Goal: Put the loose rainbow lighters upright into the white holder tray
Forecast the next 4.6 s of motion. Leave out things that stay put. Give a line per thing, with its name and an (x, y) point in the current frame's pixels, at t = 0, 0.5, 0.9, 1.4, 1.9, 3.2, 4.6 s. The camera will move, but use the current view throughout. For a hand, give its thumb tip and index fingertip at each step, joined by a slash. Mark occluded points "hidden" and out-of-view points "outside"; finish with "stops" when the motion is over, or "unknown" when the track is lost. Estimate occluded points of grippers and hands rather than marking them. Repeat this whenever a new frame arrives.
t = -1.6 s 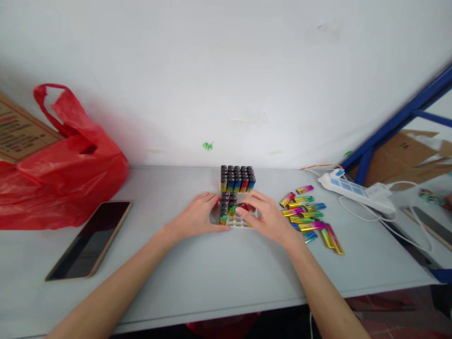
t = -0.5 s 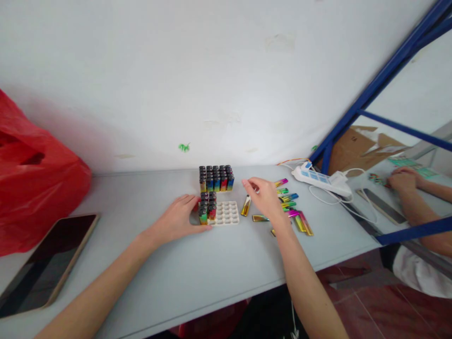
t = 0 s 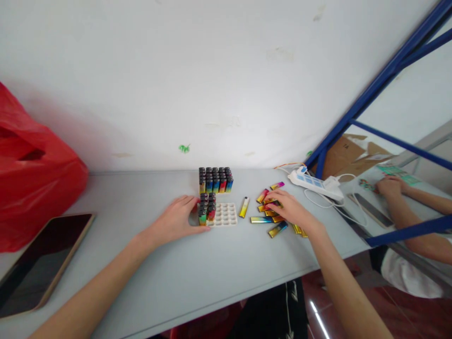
pink and gold lighter: (268, 206) (264, 199) (253, 177) (229, 187) (234, 200) (223, 210) (210, 219)
right hand: (268, 205)/(263, 203) (260, 202)/(258, 201) (253, 177)/(249, 179) (223, 184)/(224, 195) (222, 198)/(232, 209) (218, 207)/(221, 211) (240, 202)/(246, 194)

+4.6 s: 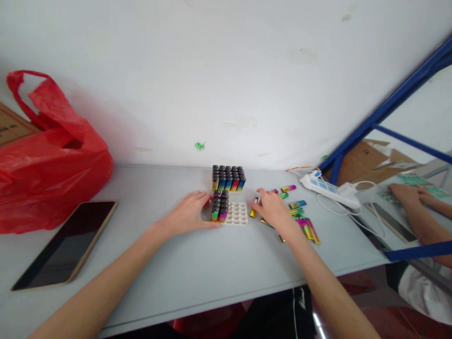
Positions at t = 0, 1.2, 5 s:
silver and gold lighter: (254, 208) (245, 196) (230, 198)
red and gold lighter: (274, 192) (274, 192) (249, 199)
right hand: (251, 202)/(257, 194) (235, 195)/(244, 207) (238, 194)/(249, 209)

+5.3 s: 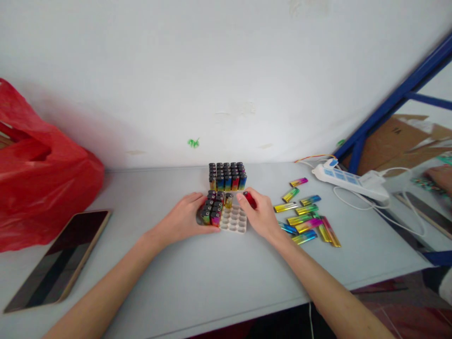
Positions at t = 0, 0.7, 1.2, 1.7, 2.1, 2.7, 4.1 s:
red and gold lighter: (250, 199) (235, 200) (227, 203) stops
silver and gold lighter: (285, 207) (285, 207) (285, 207) (282, 205) (260, 172) (245, 191) (237, 203)
right hand: (236, 195)/(244, 207) (231, 203)/(236, 211) (242, 202)/(243, 208) (279, 207)/(273, 206) (264, 166)/(274, 171) (239, 186)/(246, 201) (228, 202)/(230, 205)

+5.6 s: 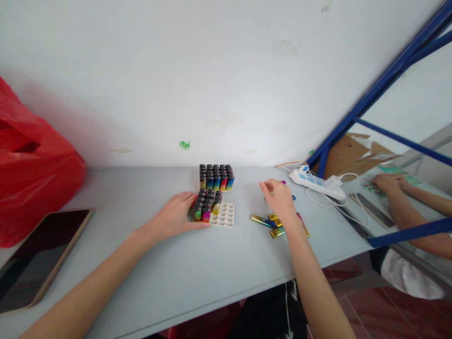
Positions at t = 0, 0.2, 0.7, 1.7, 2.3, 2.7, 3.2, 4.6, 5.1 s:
green and gold lighter: (272, 193) (273, 192) (258, 193) (237, 199) (235, 197) (225, 213) (215, 209) stops
red and gold lighter: (302, 226) (302, 226) (302, 226) (302, 226) (302, 226) (302, 226) (302, 226) hidden (279, 222)
pink and gold lighter: (278, 184) (278, 184) (278, 184) (278, 184) (278, 184) (278, 184) (278, 184) (256, 201) (254, 198)
blue and gold lighter: (278, 232) (278, 232) (278, 232) (278, 232) (278, 232) (278, 232) (278, 232) (264, 234) (261, 235)
blue and gold lighter: (286, 199) (286, 199) (286, 199) (286, 199) (286, 199) (286, 199) (286, 199) (268, 197) (264, 200)
green and gold lighter: hidden hidden hidden (283, 206) (283, 206) (283, 206) (283, 206) (268, 206) (266, 203)
pink and gold lighter: hidden hidden hidden (284, 219) (284, 219) (284, 219) (284, 219) (264, 223) (257, 221)
green and gold lighter: hidden hidden hidden (277, 215) (277, 215) (277, 215) (277, 215) (258, 214) (256, 213)
right hand: (259, 183)/(260, 189) (267, 191)/(271, 190) (259, 199)/(255, 185) (225, 196)/(235, 210) (228, 196)/(231, 204) (223, 205)/(232, 215) (212, 215)/(222, 219) (259, 205)/(258, 196) (277, 212)/(280, 207)

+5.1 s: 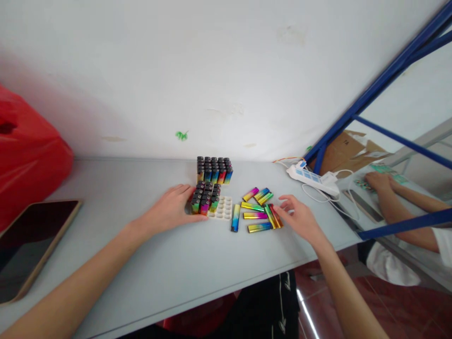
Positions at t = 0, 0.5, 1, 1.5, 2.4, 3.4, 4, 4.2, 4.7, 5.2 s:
red and gold lighter: (276, 216) (279, 208) (240, 180) (235, 189) (237, 189) (213, 201) (211, 205) stops
pink and gold lighter: (250, 194) (250, 194) (250, 194) (250, 194) (250, 194) (250, 194) (249, 194) (247, 190) (243, 181) hidden
right hand: (274, 206)/(277, 201) (272, 201)/(273, 200) (228, 173)/(238, 190) (222, 187)/(234, 201) (224, 186)/(231, 197) (210, 206)/(224, 213) (252, 196)/(243, 191) (247, 192)/(245, 189) (241, 174)/(238, 182) unknown

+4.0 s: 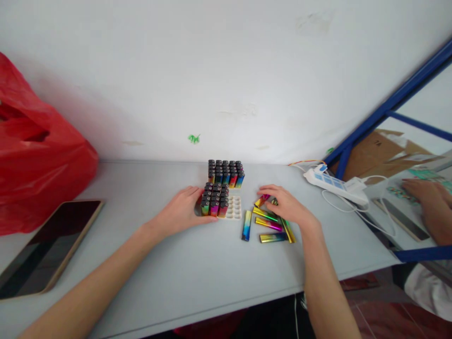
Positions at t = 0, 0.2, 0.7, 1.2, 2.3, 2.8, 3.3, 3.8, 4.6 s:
pink and gold lighter: (262, 200) (260, 195) (255, 186) hidden (250, 198) (241, 191) (238, 195) (233, 196) (232, 197)
green and gold lighter: (273, 202) (273, 202) (273, 202) (273, 202) (273, 202) (273, 202) (273, 202) (273, 202) (288, 202)
right hand: (265, 202)/(255, 196) (260, 197)/(258, 194) (253, 179)/(250, 186) unknown

